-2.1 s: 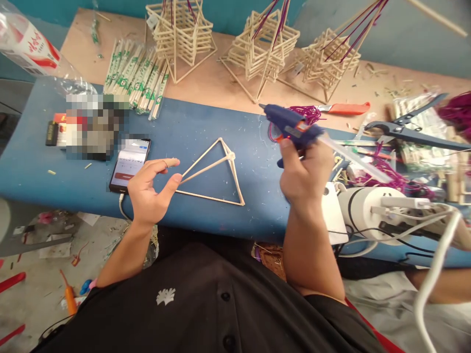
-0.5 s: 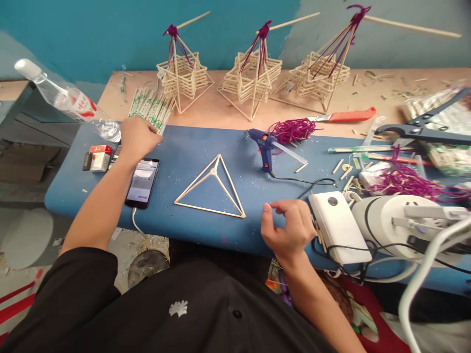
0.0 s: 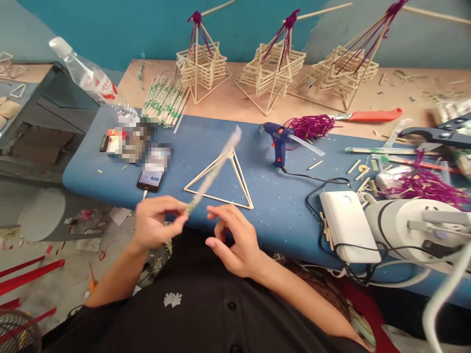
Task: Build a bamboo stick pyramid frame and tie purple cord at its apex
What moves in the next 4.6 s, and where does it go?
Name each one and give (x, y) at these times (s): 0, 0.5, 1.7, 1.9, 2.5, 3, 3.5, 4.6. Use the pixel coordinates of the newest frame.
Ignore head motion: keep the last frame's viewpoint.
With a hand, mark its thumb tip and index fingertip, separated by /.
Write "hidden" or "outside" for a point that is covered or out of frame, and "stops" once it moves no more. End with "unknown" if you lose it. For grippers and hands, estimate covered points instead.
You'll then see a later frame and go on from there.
bamboo stick: (213, 173) (205, 211) (170, 188) (195, 203) (212, 210) (221, 186) (196, 149) (193, 148)
bamboo stick: (215, 174) (207, 211) (172, 187) (197, 202) (130, 114) (195, 109) stops
clear plastic chopstick wrapper with green print: (215, 172) (205, 212) hidden hidden hidden hidden hidden hidden
left hand: (189, 215)/(190, 212) (189, 215)/(197, 199) (153, 154)/(153, 154) (186, 171)/(185, 166) (100, 70)/(118, 78) (214, 188)/(223, 187) (196, 146)/(201, 152) (196, 148)/(200, 153)
right hand: (207, 237)/(206, 212) (207, 215)/(197, 216) (299, 280)/(287, 284) (236, 249)/(230, 235) (236, 221)/(223, 216) (255, 193)/(254, 184) (250, 151)/(245, 154) (243, 154)/(240, 155)

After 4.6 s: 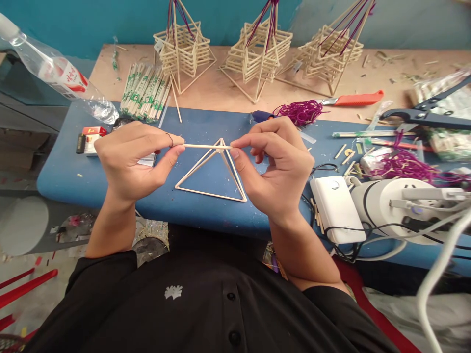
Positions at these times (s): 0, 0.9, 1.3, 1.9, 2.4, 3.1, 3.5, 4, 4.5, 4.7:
left hand: (182, 145)/(187, 150) (186, 144)/(187, 149) (181, 146)/(185, 148) (201, 182)/(195, 186) (215, 162)/(213, 158) (213, 160)/(213, 159) (212, 158)/(212, 160) (187, 161)/(180, 150) (197, 146)/(191, 151) (194, 142)/(190, 149)
right hand: (234, 148)/(230, 149) (226, 159)/(229, 147) (234, 148)/(230, 153) (233, 145)/(231, 154) (232, 148)/(229, 154) (233, 147)/(231, 156) (234, 147)/(231, 156) (234, 147)/(234, 158) (234, 148)/(233, 157) (227, 158)/(229, 149)

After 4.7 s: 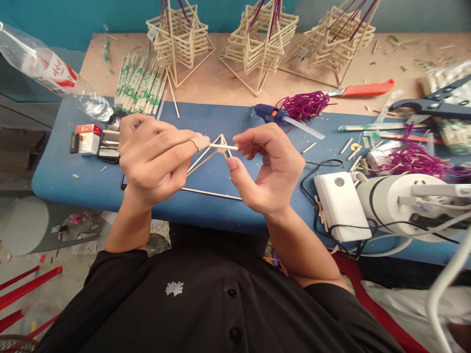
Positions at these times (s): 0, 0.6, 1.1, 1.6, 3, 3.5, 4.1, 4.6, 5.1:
left hand: (192, 141)/(188, 148) (198, 146)/(198, 146) (191, 143)/(210, 143) (192, 147)/(216, 142) (188, 148)/(207, 145) (189, 147)/(202, 144) (188, 147)/(214, 143) stops
right hand: (229, 157)/(231, 148) (220, 163)/(222, 138) (218, 163)/(220, 144) (217, 163)/(220, 145) (218, 162)/(219, 147) (219, 162)/(220, 148) (221, 161)/(223, 145) (222, 167)/(217, 141) (224, 167)/(216, 144)

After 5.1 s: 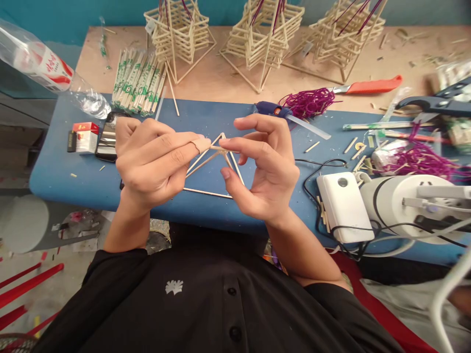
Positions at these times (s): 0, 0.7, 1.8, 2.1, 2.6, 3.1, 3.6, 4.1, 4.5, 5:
right hand: (225, 169)/(217, 145) (234, 164)/(232, 145) (216, 152)/(242, 142) (220, 148)/(243, 143) (229, 144)/(236, 137) (233, 137)/(237, 132) (240, 135)/(225, 134) (235, 136)/(233, 121) (262, 173)/(256, 172) (242, 158)/(235, 149)

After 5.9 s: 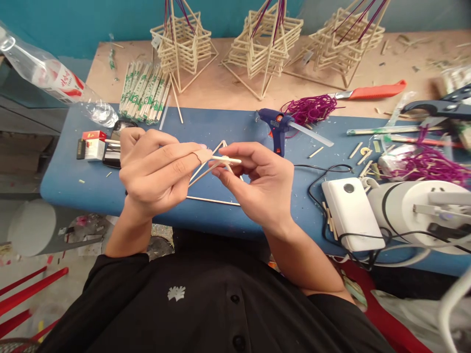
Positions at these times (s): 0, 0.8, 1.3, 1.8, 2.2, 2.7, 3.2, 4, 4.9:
right hand: (204, 170)/(219, 155) (213, 173)/(218, 156) (214, 171)/(218, 157) (214, 173)/(218, 157) (215, 171)/(218, 156) (216, 173)/(219, 157) (227, 166)/(232, 160) (226, 154)/(235, 140) (241, 148)/(253, 157)

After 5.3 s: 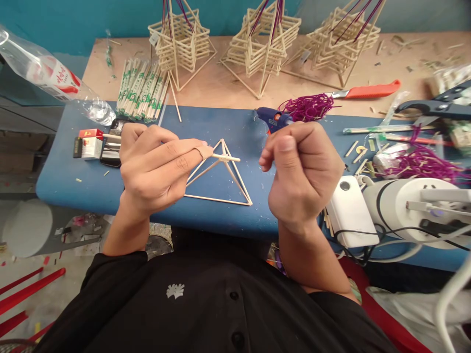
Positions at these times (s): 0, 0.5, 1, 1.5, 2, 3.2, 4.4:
right hand: (283, 135)/(267, 159) (242, 158)/(239, 138) (229, 161)/(223, 154) (236, 159)/(227, 158) (234, 158)/(228, 158) (232, 160)/(229, 162) (234, 157)/(222, 160)

